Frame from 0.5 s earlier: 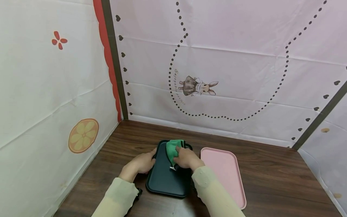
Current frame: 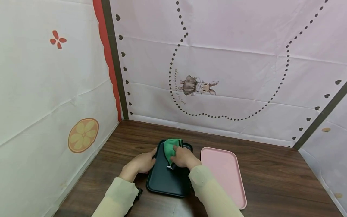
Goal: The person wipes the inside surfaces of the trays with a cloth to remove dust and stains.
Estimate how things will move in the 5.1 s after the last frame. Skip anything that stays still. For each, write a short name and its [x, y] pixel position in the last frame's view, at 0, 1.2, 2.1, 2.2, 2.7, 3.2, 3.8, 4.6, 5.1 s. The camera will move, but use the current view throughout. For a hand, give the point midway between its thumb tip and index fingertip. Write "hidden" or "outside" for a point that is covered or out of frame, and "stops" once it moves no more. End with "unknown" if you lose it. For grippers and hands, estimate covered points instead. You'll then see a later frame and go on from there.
green cleaning cloth: [172, 150] [167, 149] [166, 151] [165, 151] [165, 153] [164, 156] [163, 159] [163, 162] [162, 164]
right hand: [165, 150] [160, 150] [159, 152] [159, 153] [159, 155] [158, 158] [157, 161] [155, 165] [153, 167]

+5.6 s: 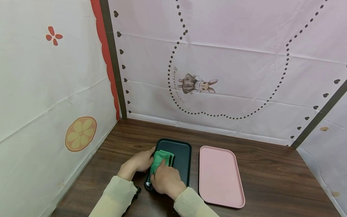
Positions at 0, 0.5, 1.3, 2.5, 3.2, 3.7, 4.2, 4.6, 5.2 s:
green cleaning cloth: [160, 164] [161, 165] [163, 166] [173, 167] [178, 168] [179, 168] [180, 166] [180, 163] [180, 160]
right hand: [151, 166] [150, 168] [154, 168] [164, 170] [169, 171] [170, 171] [171, 168] [171, 166] [172, 162]

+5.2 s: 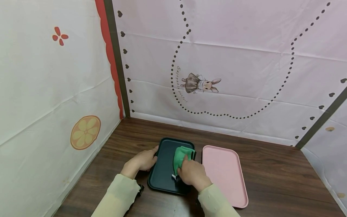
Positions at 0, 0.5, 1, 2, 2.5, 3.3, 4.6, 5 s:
green cleaning cloth: [183, 159] [184, 157] [184, 154] [184, 150] [184, 149] [183, 150] [175, 149] [172, 149]
right hand: [175, 161] [175, 159] [176, 156] [177, 153] [177, 151] [174, 151] [167, 151] [164, 151]

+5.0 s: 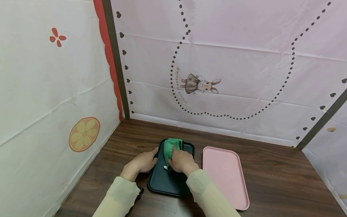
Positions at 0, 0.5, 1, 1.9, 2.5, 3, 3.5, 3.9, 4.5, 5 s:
green cleaning cloth: [172, 150] [171, 151] [170, 153] [168, 156] [167, 160] [166, 161] [167, 162] [169, 163] [173, 164] [177, 165]
right hand: [164, 152] [162, 153] [161, 155] [159, 159] [158, 163] [157, 165] [158, 166] [160, 166] [164, 167] [168, 168]

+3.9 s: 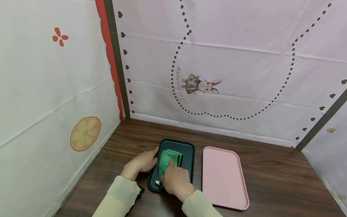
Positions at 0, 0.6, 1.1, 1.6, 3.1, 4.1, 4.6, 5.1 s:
green cleaning cloth: [169, 163] [174, 164] [177, 165] [179, 165] [180, 159] [181, 154] [182, 152] [182, 151]
right hand: [160, 166] [165, 166] [168, 168] [170, 168] [172, 162] [173, 156] [173, 154] [174, 152]

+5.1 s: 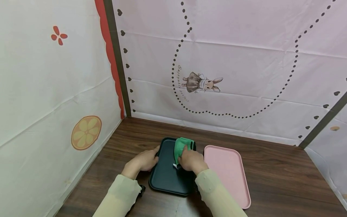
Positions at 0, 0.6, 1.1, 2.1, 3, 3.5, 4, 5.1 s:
green cleaning cloth: [183, 149] [183, 149] [183, 150] [183, 148] [192, 151] [200, 154] [208, 155] [219, 163]
left hand: [154, 151] [154, 151] [154, 150] [153, 145] [165, 145] [172, 147] [182, 152] [199, 163]
right hand: [175, 151] [175, 151] [175, 150] [175, 149] [185, 151] [192, 153] [199, 154] [210, 161]

